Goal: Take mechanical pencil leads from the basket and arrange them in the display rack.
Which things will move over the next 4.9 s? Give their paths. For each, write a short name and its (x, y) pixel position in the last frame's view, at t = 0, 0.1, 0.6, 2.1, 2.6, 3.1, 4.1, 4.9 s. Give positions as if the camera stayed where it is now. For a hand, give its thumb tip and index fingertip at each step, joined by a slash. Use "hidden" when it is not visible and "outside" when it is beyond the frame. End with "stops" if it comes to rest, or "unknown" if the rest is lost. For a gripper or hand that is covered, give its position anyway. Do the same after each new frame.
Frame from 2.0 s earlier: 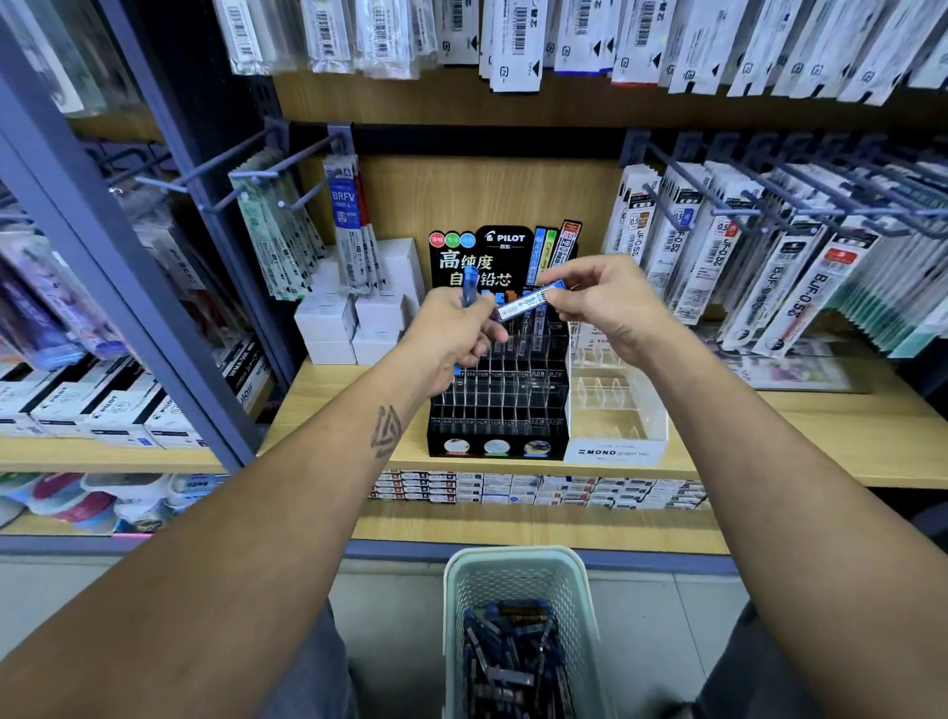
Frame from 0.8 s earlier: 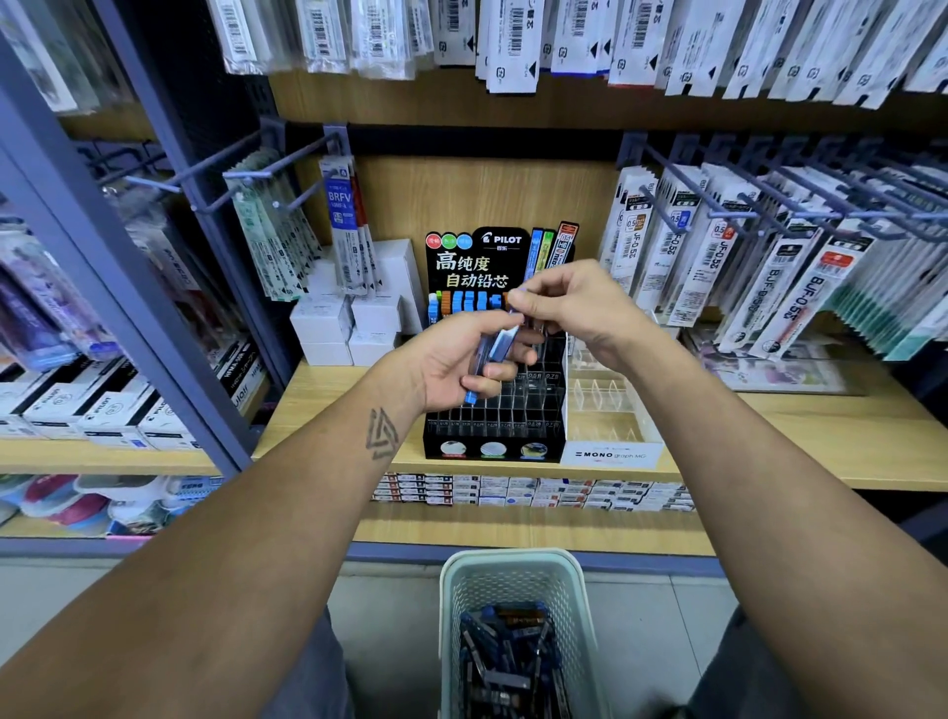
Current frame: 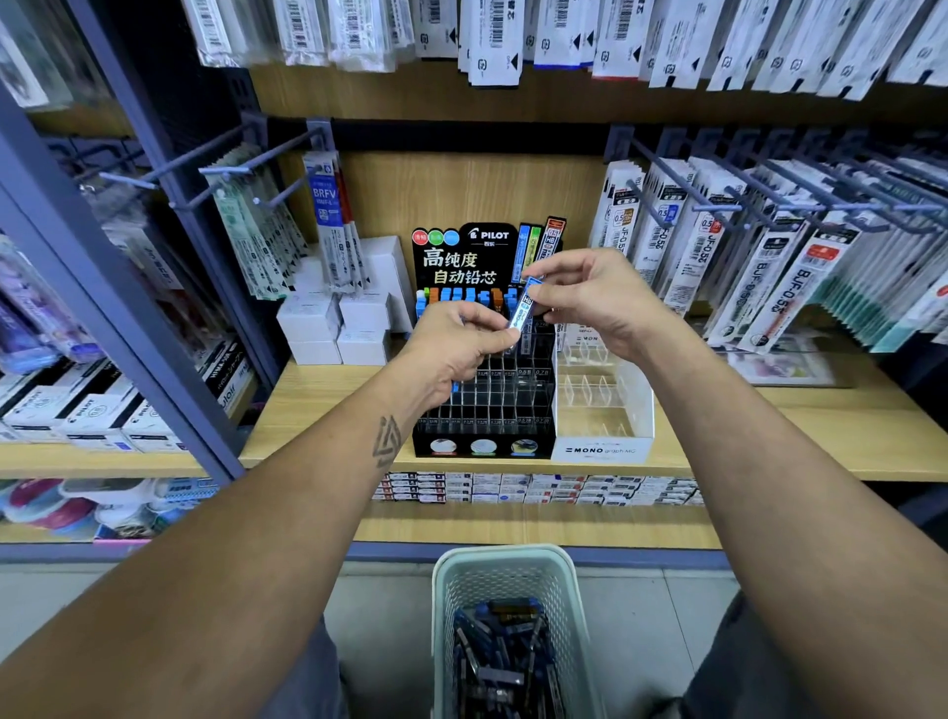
wide blue-capped lead case: (524, 304) (528, 297) (530, 319) stops
blue-capped lead case: (456, 384) (462, 376) (474, 344) (511, 317) (514, 308) (511, 315) (512, 312) hidden
left hand: (512, 336)/(503, 331) (505, 325)/(498, 325) (478, 319)/(496, 318) (502, 350)/(506, 345) (469, 352)/(477, 346) (473, 356)/(482, 350) (479, 400)/(492, 397) (499, 654)/(487, 640)
right hand: (533, 294)/(528, 274) (540, 282)/(536, 263) (533, 290)/(527, 277) (523, 294)/(519, 282) (525, 279)/(521, 266) (517, 280)/(512, 272) (504, 361)/(490, 361) (493, 667)/(520, 627)

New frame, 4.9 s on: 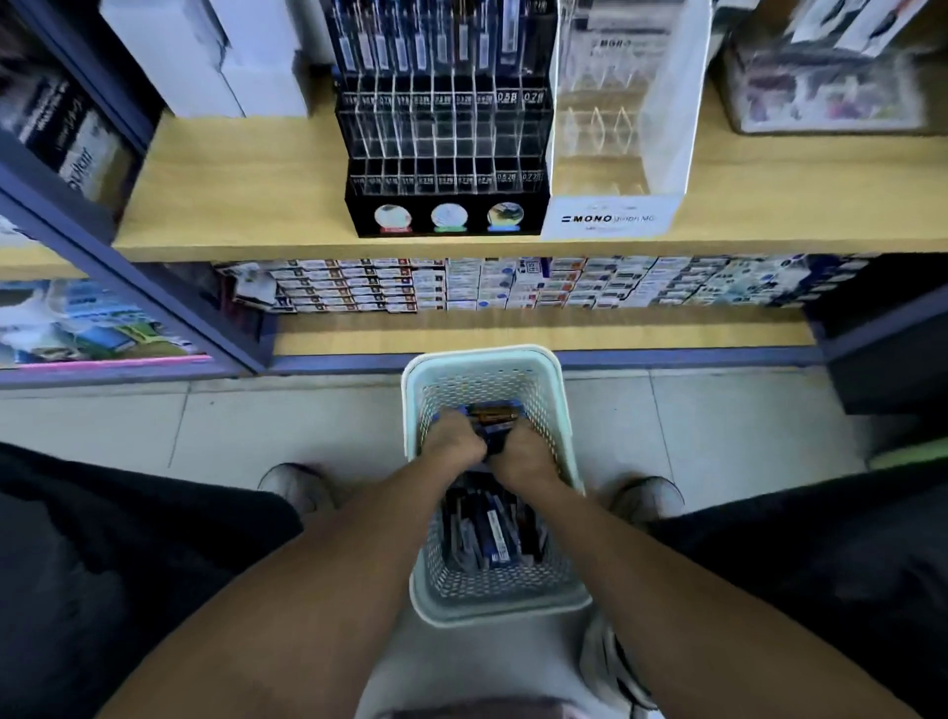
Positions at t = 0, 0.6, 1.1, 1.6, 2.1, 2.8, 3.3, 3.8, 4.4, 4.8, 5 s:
bunch of lead cases: hidden hidden hidden (470, 429) (474, 429) (476, 423) (479, 426) (494, 454) (475, 421) (473, 411) (467, 404)
left hand: (479, 450)/(467, 439) (473, 480)/(472, 413) (473, 465)/(470, 422) (468, 442)/(466, 425) (471, 432)/(483, 426) (471, 441)/(477, 426) (481, 451)/(496, 428) (499, 482)/(488, 434) (480, 441)/(487, 424) (490, 426)/(481, 411) (490, 410)/(469, 401)
right hand: (473, 461)/(501, 427) (500, 468)/(515, 408) (495, 464)/(491, 420) (489, 452)/(489, 451) (482, 428)/(484, 441) (482, 439)/(482, 441) (492, 433)/(479, 438) (522, 460)/(497, 446) (496, 465)/(478, 439) (475, 448)/(479, 433) (487, 443)/(478, 429)

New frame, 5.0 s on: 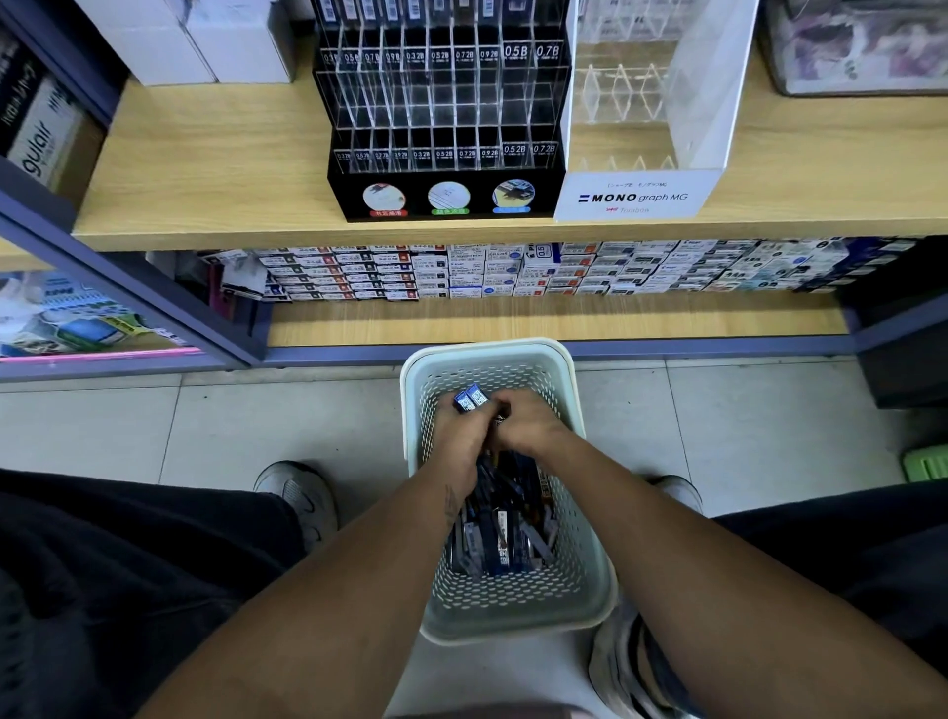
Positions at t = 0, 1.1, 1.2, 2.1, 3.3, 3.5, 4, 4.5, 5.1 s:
bunch of lead cases: (471, 400) (469, 417) (473, 419) (463, 427) (472, 410) (467, 377) (450, 172) outside outside
left hand: (497, 407)/(474, 397) (485, 430)/(476, 422) (471, 434)/(472, 427) (454, 435)/(452, 429) (491, 416)/(485, 413) (493, 391)/(487, 373) (529, 175)/(514, 140) outside outside
right hand: (493, 442)/(484, 427) (503, 450)/(490, 442) (505, 450)/(495, 446) (481, 480)/(486, 476) (502, 435)/(486, 434) (516, 403)/(484, 392) (506, 125)/(495, 133) outside outside

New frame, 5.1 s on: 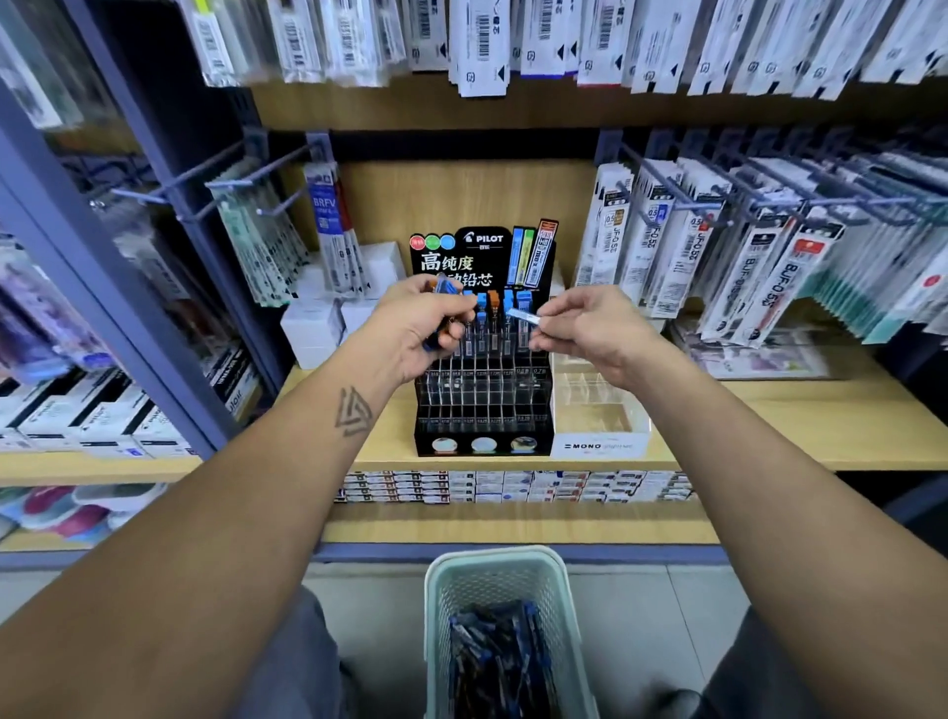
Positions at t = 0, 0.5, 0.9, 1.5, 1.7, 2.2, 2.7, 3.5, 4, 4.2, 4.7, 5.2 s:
bunch of lead cases: (441, 308) (463, 321) (437, 304) (410, 305) (398, 310) (382, 316) (375, 324) (390, 344) (417, 334) (440, 341) (438, 351) (404, 335)
slim blue-capped lead case: (524, 316) (522, 334) (504, 327) (475, 321) (456, 328) (430, 330) (421, 334) hidden hidden hidden hidden hidden
slim orange-capped lead case: hidden hidden hidden hidden hidden hidden hidden (429, 347) (464, 326) (481, 347) (480, 339) (504, 316)
left hand: (473, 308)/(462, 292) (478, 304)/(483, 305) (456, 294)/(459, 292) (429, 302)/(435, 303) (416, 309)/(413, 307) (397, 321)/(391, 310) (389, 331)/(385, 320) (409, 356)/(413, 348) (445, 338)/(443, 337) (471, 348)/(463, 346) (466, 358)/(461, 355) (434, 336)/(432, 334)
right hand: (545, 327)/(540, 321) (538, 322)/(535, 316) (511, 320)/(508, 309) (484, 311)/(480, 302) (457, 326)/(453, 314) (435, 323)/(430, 315) (427, 329)/(423, 328) (436, 327)/(435, 325) (473, 337)/(471, 324) (488, 348)/(488, 342) (503, 334)/(503, 323) (523, 297)/(513, 284)

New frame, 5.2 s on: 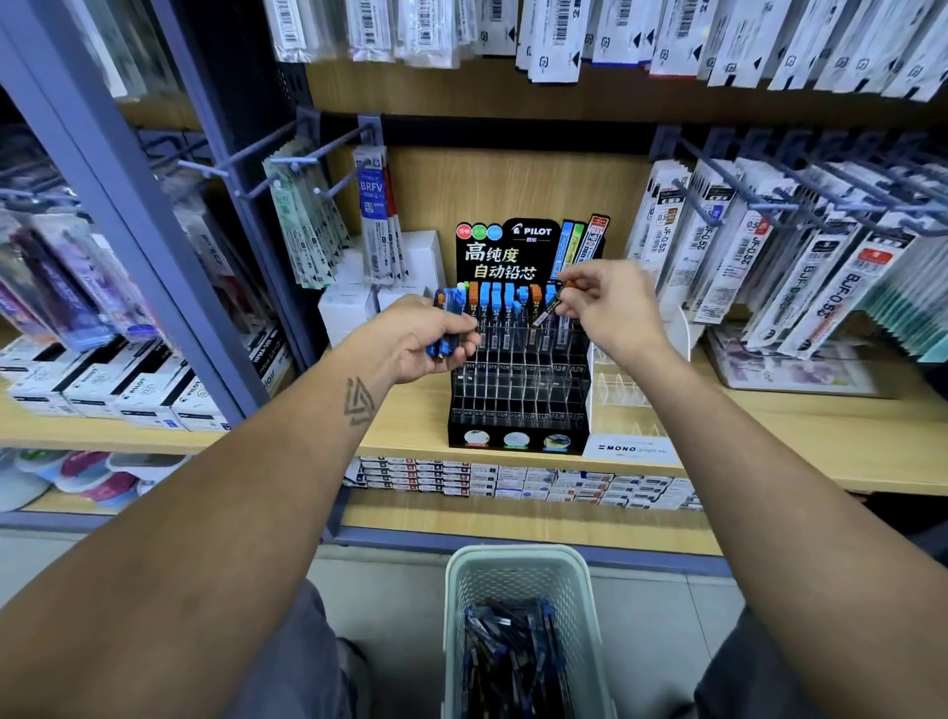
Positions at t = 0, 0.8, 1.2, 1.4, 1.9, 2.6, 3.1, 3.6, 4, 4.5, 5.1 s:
bunch of lead cases: (446, 325) (483, 336) (497, 348) (496, 354) (500, 345) (487, 333) (422, 305) (404, 311) (415, 315) (425, 318) (439, 329)
slim blue-capped lead case: hidden hidden hidden hidden (513, 332) (512, 353) (512, 319) (458, 321) (454, 333) (457, 329) hidden
left hand: (475, 327)/(473, 325) (500, 339)/(514, 332) (527, 344)/(536, 350) (533, 354)/(534, 356) (530, 353)/(537, 352) (514, 344)/(513, 348) (441, 303)/(447, 305) (421, 310)/(425, 311) (432, 316)/(434, 317) (442, 318)/(446, 322) (453, 332)/(464, 332)
right hand: (568, 293)/(559, 279) (533, 289)/(525, 277) (514, 323)/(518, 312) (511, 329)/(512, 321) (521, 338)/(525, 330) (530, 362)/(528, 351) (511, 323)/(517, 315) (467, 324)/(460, 311) (469, 323)/(469, 311) (461, 329)/(457, 324) (481, 337)/(468, 336)

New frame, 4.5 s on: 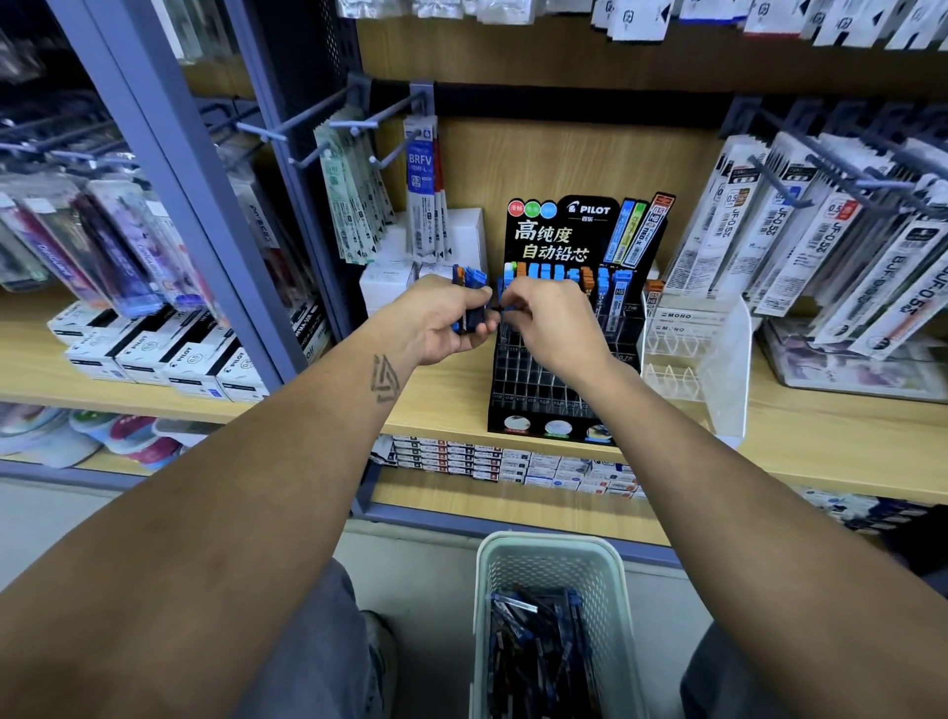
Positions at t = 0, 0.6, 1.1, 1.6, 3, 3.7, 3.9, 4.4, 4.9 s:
bunch of lead cases: (471, 298) (486, 310) (533, 329) (562, 344) (558, 324) (575, 328) (578, 328) (607, 331) (608, 331)
wide blue-capped lead case: hidden hidden (553, 333) (589, 349) (666, 273) (646, 280) (646, 287) (639, 301) hidden
wide blue-capped lead case: hidden hidden hidden hidden (566, 323) (586, 327) (589, 330) (618, 331) (643, 329)
left hand: (489, 299)/(493, 303) (501, 314)/(512, 314) (549, 342)/(564, 339) (577, 352)/(593, 355) (566, 329)/(569, 322) (593, 331)/(597, 328) (597, 335)/(599, 332) (625, 337)/(635, 337) (633, 345)/(651, 344)
right hand: (508, 312)/(503, 306) (527, 321)/(513, 319) (564, 307)/(561, 308) (607, 339)/(606, 316) (675, 251)/(675, 240) (655, 261)/(648, 251) (653, 268)/(648, 256) (653, 275)/(639, 274) (655, 309)/(652, 293)

